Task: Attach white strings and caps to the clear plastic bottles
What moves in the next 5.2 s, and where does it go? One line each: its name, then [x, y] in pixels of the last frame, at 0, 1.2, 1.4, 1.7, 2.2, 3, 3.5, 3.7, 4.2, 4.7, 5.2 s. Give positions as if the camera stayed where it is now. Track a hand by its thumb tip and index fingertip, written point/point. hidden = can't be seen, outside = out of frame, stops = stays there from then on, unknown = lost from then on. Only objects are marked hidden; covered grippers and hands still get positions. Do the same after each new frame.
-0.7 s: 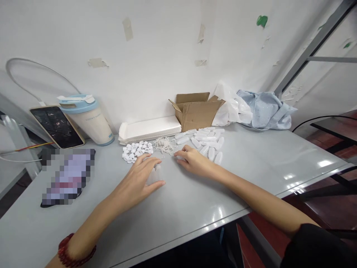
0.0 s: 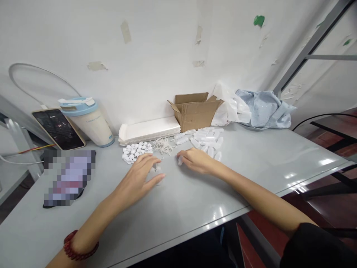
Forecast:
clear plastic bottle: [181, 160] [175, 162] [172, 165] [171, 169] [182, 146] [171, 160] [172, 159] [172, 159] [172, 157] [170, 163] [166, 174]
white string piece: hidden [160, 151] [159, 156] [163, 163] [159, 153] [163, 156] [167, 156] [167, 155] [168, 155] hidden hidden
left hand: [162, 175]/[161, 164] [162, 149]/[160, 149] [161, 153]/[159, 153] [166, 161]/[164, 161] [160, 152]/[158, 150] [164, 158]/[163, 155] [164, 161]/[168, 158] [163, 161]/[169, 157] [164, 164]/[171, 160] [174, 173]/[176, 159] [164, 182]/[168, 171]
right hand: [183, 158]/[179, 163] [174, 167]/[173, 161] [173, 171]/[171, 166] [173, 174]/[172, 171] [179, 148]/[179, 147] [170, 167]/[168, 162] [171, 166]/[165, 155] [171, 165]/[166, 154] [172, 162]/[170, 154] [169, 167]/[171, 162] [170, 175]/[166, 173]

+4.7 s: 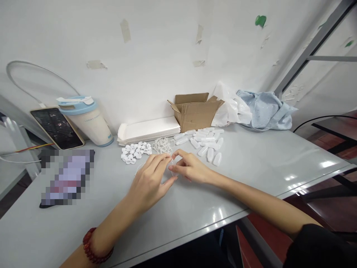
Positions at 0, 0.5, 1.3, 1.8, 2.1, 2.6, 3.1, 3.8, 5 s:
clear plastic bottle: [170, 164] [166, 174] stops
clear plastic bottle: hidden hidden hidden hidden hidden hidden hidden [189, 142] [170, 164]
white string piece: hidden hidden hidden hidden hidden [159, 143] [142, 151] [158, 158] [166, 162]
left hand: [173, 174]/[176, 159] [164, 183]/[168, 171] [165, 181]/[167, 169] [163, 164]/[160, 160] [163, 154]/[159, 158] [160, 143]/[158, 148] [144, 150]/[141, 151] [158, 162]/[160, 160] [164, 166]/[167, 164]
right hand: [169, 167]/[171, 163] [169, 176]/[166, 173] [170, 181]/[166, 172] [170, 182]/[166, 172] [167, 187]/[168, 172] [167, 183]/[169, 170] [175, 160]/[177, 151] [193, 146]/[191, 141] [172, 170]/[167, 162]

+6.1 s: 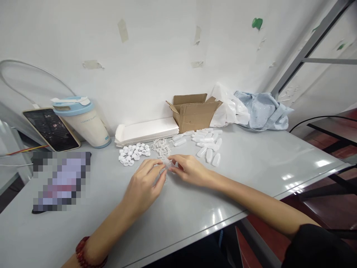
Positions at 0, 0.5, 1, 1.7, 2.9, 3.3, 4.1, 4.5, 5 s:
clear plastic bottle: [167, 162] [169, 164] [170, 166] [169, 171] [170, 175] stops
left hand: [163, 172]/[168, 168] [166, 179]/[170, 173] [166, 178]/[168, 170] [169, 176]/[170, 163] [172, 183]/[169, 168] [169, 182]/[167, 167] [170, 185]/[168, 167] [162, 168]/[160, 160] [158, 156]/[158, 162]
right hand: [170, 169]/[167, 160] [172, 165]/[168, 163] [171, 166]/[169, 167] [170, 169]/[167, 170] [170, 170]/[168, 168] [170, 170]/[168, 167] [170, 172]/[168, 168] [174, 160]/[173, 159] [189, 146]/[180, 143]

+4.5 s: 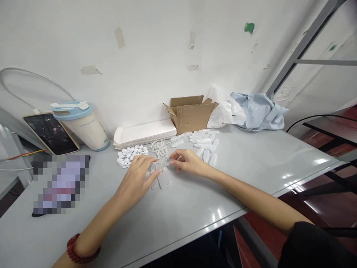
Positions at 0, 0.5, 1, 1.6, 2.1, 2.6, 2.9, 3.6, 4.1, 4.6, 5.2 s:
clear plastic bottle: hidden [176, 143] [174, 148] [163, 159] [166, 161] [168, 160] [168, 159] [160, 164] [165, 166] [169, 162] [170, 168]
white string piece: hidden [156, 155] [149, 155] [154, 159] [159, 158] [162, 154] [164, 153] [161, 156] [159, 158] hidden hidden
left hand: [159, 170]/[158, 161] [156, 158]/[156, 164] [148, 156]/[149, 157] [154, 162]/[156, 161] [157, 165]/[163, 159] [159, 168]/[167, 153] [161, 171]/[169, 153] [162, 165]/[164, 168] [165, 166]/[170, 166] [169, 173]/[172, 157] [174, 176]/[177, 164]
right hand: [171, 162]/[170, 161] [187, 147]/[178, 144] [180, 151]/[174, 147] [172, 163]/[166, 160] [168, 167]/[165, 161] [169, 165]/[166, 158] [168, 165]/[165, 155] [166, 172]/[161, 164] [166, 174]/[161, 162] [168, 167]/[166, 159] [175, 170]/[173, 169]

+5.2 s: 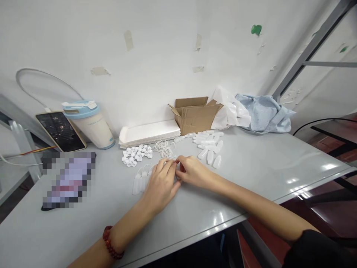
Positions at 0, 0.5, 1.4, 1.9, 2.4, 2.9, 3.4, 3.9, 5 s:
clear plastic bottle: hidden hidden hidden hidden [196, 152] [194, 152] [188, 149] [173, 175] [175, 170]
white string piece: hidden hidden hidden [153, 148] [150, 151] [148, 150] [157, 150] [168, 154] [172, 155]
left hand: [177, 176]/[181, 164] [178, 181]/[178, 167] [173, 153]/[174, 158] [156, 149]/[157, 144] [154, 152]/[155, 142] [154, 148]/[152, 137] [158, 151]/[160, 144] [168, 156]/[167, 153] [170, 162]/[177, 151]
right hand: [179, 170]/[177, 169] [177, 169]/[174, 168] [199, 155]/[201, 157] [198, 153]/[200, 153] [195, 151]/[199, 155] [191, 153]/[195, 157] [186, 151]/[183, 153] [176, 179]/[171, 182] [179, 168]/[175, 171]

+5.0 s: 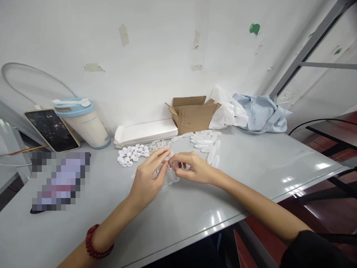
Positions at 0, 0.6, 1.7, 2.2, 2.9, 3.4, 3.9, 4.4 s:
clear plastic bottle: [171, 170] [171, 168] [180, 173] [180, 173] stops
white string piece: [169, 155] [170, 153] hidden hidden hidden [174, 161] stops
left hand: [167, 162]/[174, 151] [171, 167]/[176, 151] [182, 177]/[182, 163] [181, 176]/[179, 163] [182, 177]/[177, 165] [177, 165]/[172, 160] [161, 157]/[159, 156] [158, 151]/[158, 146]
right hand: [176, 169]/[171, 172] [173, 167]/[171, 166] [179, 166]/[181, 170] [178, 165]/[178, 168] [177, 165]/[178, 168] [178, 162]/[180, 167] [200, 144]/[195, 143] [205, 146]/[198, 143]

